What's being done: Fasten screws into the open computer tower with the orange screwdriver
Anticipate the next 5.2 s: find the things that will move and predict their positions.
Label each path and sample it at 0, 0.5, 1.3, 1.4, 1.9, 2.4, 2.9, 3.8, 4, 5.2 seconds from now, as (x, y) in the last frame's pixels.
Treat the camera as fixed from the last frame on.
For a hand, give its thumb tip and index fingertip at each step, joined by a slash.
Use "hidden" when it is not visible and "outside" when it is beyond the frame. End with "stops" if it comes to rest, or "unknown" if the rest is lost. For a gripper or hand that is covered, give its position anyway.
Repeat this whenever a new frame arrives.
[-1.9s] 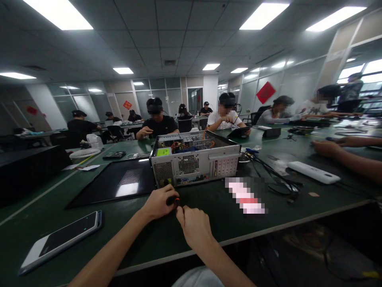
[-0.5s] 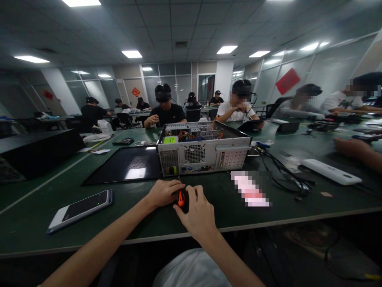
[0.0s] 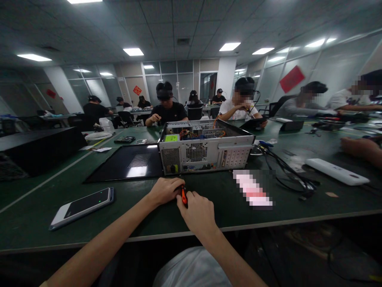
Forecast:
orange and black screwdriver: (183, 193) (186, 190) (182, 193) (184, 190) (184, 190) (183, 194) (183, 189) (186, 185) (184, 180) (181, 180)
left hand: (179, 187)/(184, 183) (180, 187)/(187, 182) (177, 188)/(184, 185) (178, 188)/(185, 185) (179, 187)/(185, 182) (179, 188)/(184, 186) (179, 188)/(179, 179) (169, 185)/(172, 182) (169, 185)/(172, 183) (169, 170)/(169, 174)
right hand: (181, 196)/(186, 200) (183, 190)/(188, 195) (181, 193)/(186, 201) (179, 193)/(186, 199) (184, 194)/(188, 198) (182, 196)/(186, 199) (181, 196)/(187, 200) (187, 190)/(188, 199) (188, 190)/(187, 193) (188, 191)/(187, 192)

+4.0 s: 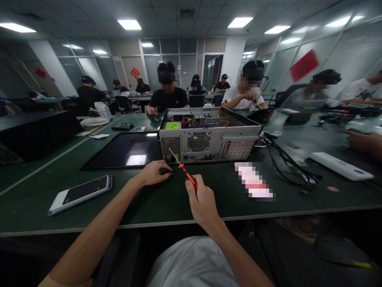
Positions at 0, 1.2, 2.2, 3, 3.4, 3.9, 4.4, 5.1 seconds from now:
orange and black screwdriver: (184, 171) (181, 170) (181, 171) (177, 176) (174, 167) (171, 168) (168, 163) (163, 161)
small metal screw: (169, 149) (164, 153) (165, 153) (163, 155) (162, 143) (164, 141) hidden hidden
left hand: (169, 174)/(173, 172) (170, 160)/(169, 164) (164, 153)/(165, 153) (163, 153)/(163, 155) (163, 141)/(164, 146) (165, 141)/(167, 144) (172, 148)/(174, 148) (164, 144)/(172, 146)
right hand: (189, 180)/(188, 183) (188, 181)/(188, 182) (189, 181)/(189, 183) (179, 187)/(183, 188) (175, 178)/(180, 184) (173, 172)/(168, 184) (168, 162)/(167, 178) (163, 154)/(157, 169)

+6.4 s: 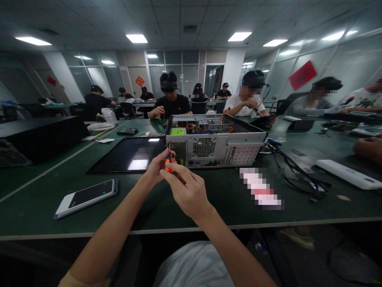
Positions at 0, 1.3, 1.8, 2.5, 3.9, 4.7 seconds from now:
right hand: (170, 176)/(161, 171) (162, 170)/(171, 167) (164, 175)/(163, 159) (162, 164)/(171, 171) (168, 163)/(161, 158) (159, 171)/(165, 158)

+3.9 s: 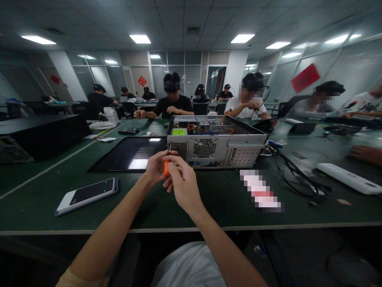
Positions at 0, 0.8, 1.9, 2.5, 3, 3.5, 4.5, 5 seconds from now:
right hand: (169, 163)/(162, 158) (160, 170)/(166, 158) (160, 171)/(163, 163) (163, 171)/(157, 161) (164, 169)/(164, 163) (165, 171)/(155, 165) (169, 171)/(157, 166) (158, 174)/(152, 166)

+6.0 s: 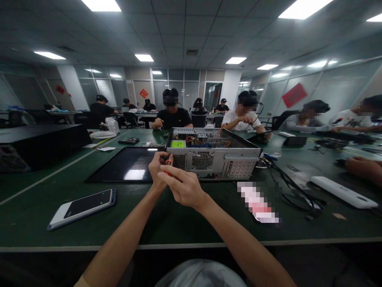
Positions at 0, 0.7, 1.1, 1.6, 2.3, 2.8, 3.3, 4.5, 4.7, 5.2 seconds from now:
right hand: (170, 182)/(158, 175) (162, 188)/(163, 181) (163, 188)/(158, 182) (168, 187)/(162, 177) (170, 184)/(159, 176) (164, 187)/(158, 177) (164, 188)/(156, 179) (166, 187)/(156, 180) (163, 190)/(157, 181) (165, 187)/(155, 179)

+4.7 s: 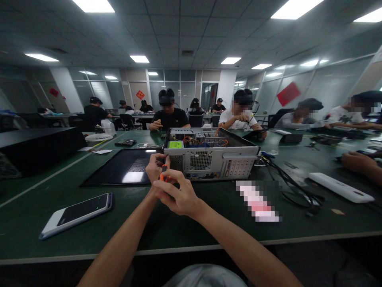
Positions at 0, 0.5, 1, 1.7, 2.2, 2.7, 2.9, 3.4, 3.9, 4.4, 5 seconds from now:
right hand: (161, 192)/(155, 183) (163, 190)/(152, 181) (159, 191)/(157, 183) (157, 194)/(155, 184) (163, 190)/(154, 181) (159, 192)/(155, 183) (161, 190)/(155, 184) (161, 192)/(156, 184) (165, 190)/(154, 184) (162, 190)/(159, 180) (168, 188)/(158, 181)

